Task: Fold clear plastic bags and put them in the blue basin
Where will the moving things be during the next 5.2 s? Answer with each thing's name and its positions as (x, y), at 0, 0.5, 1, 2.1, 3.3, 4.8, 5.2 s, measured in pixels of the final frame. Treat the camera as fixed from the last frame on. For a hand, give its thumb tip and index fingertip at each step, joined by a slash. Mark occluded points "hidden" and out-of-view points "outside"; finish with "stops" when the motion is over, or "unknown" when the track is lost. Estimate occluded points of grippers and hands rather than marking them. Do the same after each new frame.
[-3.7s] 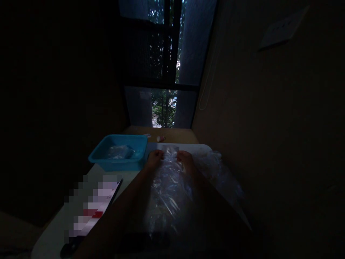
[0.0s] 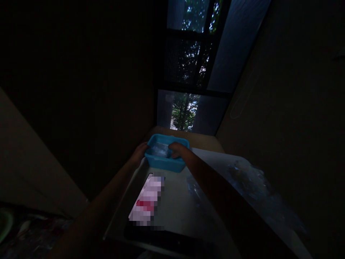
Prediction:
large clear plastic bag: (201, 193) (201, 193) (201, 193) (202, 195) (204, 192) (205, 188) (205, 186)
blue plastic basin: (166, 153) (168, 153) (172, 155) (176, 146) stops
left hand: (151, 145)/(153, 144) (151, 146)/(152, 145) (159, 139)/(160, 135) unknown

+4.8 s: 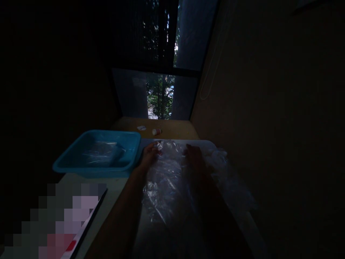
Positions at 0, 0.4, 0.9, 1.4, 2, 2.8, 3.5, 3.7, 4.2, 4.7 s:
right hand: (187, 144)/(183, 151) (180, 147)/(177, 150) (181, 145)/(174, 156) (183, 148)/(184, 139) (180, 151)/(178, 143) (187, 147)/(183, 142) (184, 148)/(180, 143) (184, 148)/(180, 144) (182, 152)/(178, 149) (184, 150)/(180, 144)

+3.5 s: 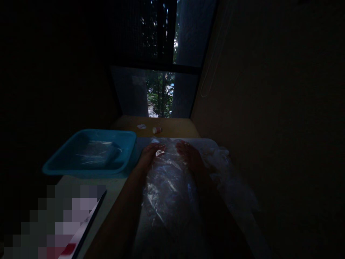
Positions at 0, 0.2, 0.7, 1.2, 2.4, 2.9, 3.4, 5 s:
left hand: (161, 145)/(160, 145) (160, 146)/(161, 145) (157, 143)/(161, 143) (157, 143)/(160, 142) (153, 145)/(149, 139) stops

